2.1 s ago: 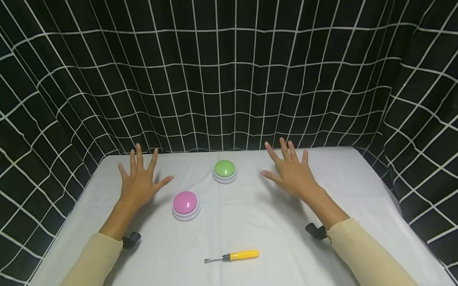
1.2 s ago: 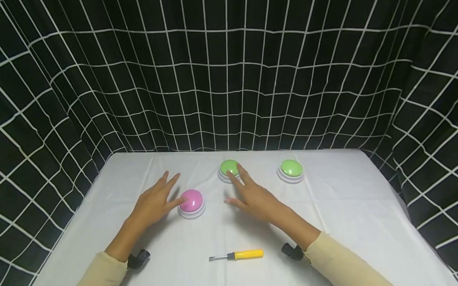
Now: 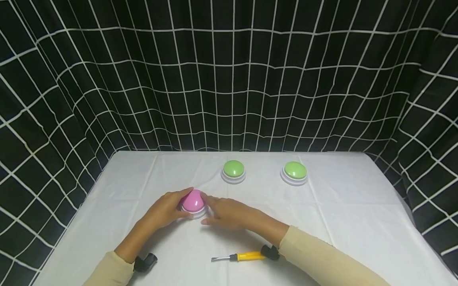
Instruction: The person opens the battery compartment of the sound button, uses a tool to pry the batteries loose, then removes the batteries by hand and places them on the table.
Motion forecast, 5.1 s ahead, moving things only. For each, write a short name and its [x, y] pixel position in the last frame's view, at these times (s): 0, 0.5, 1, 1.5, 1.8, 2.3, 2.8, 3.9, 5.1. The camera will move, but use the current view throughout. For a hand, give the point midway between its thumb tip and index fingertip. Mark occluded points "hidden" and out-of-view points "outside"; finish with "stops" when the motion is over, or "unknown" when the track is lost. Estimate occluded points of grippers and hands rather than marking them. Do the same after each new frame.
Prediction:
pink sound button with white base: [193, 203] [197, 200] [210, 196] [226, 189] [230, 190] [233, 191] [238, 188] [241, 201] [236, 214]
white battery cover: hidden hidden hidden hidden hidden hidden [231, 190] [241, 207] [235, 220]
left hand: [206, 197] [209, 193] [220, 189] [233, 182] [237, 184] [237, 182] [239, 180] [244, 193] [244, 209]
right hand: [214, 201] [219, 198] [231, 192] [243, 187] [246, 186] [248, 185] [254, 180] [252, 189] [251, 200]

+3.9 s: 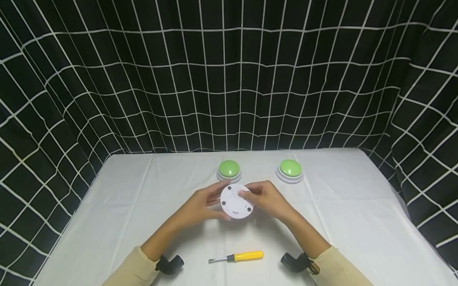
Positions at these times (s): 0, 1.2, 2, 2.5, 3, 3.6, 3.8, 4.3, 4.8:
pink sound button with white base: [236, 201] [232, 214] [231, 214] [227, 213] [226, 214] stops
white battery cover: [236, 207] [232, 220] [231, 220] [227, 219] [226, 218] stops
left hand: [239, 193] [240, 208] stops
right hand: [248, 188] [246, 199] [248, 196] [241, 210] [241, 212] [242, 216] [243, 216] [241, 216] [240, 211]

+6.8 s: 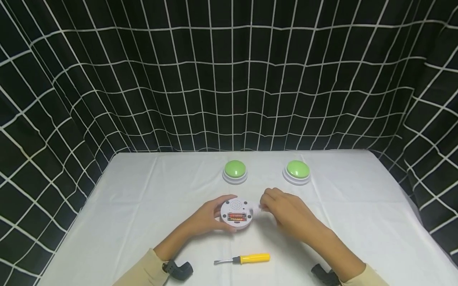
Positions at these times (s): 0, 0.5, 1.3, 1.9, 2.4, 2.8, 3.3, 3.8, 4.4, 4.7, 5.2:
white battery cover: [258, 207] [286, 202] [319, 199] [325, 202] [325, 204] stops
right hand: [271, 201] [295, 198] [326, 196] [335, 198] [334, 202] [333, 203] [327, 198] [306, 207] [282, 225] [269, 234] [257, 244]

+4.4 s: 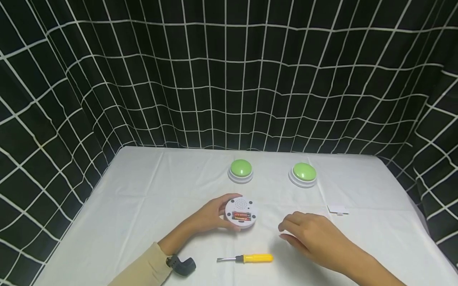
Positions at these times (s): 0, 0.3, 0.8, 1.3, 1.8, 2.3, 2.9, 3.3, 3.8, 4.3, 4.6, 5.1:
yellow-handled screwdriver: [245, 258] [245, 258] [245, 258] [245, 259] [246, 260] [246, 256] [248, 252] [252, 238] [256, 220] [264, 202] [268, 201] [269, 203]
right hand: [288, 226] [275, 235] [262, 245] [263, 249] [263, 248] [259, 248] [257, 244] [259, 232] [263, 216] [270, 199] [275, 199] [277, 201]

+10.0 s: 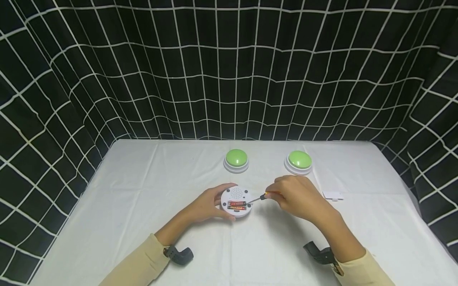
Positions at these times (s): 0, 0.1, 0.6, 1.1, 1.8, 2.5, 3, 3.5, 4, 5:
yellow-handled screwdriver: [267, 195] [267, 195] [267, 195] [267, 197] [264, 199] [262, 199] [259, 199] [260, 198] [258, 198] [254, 199]

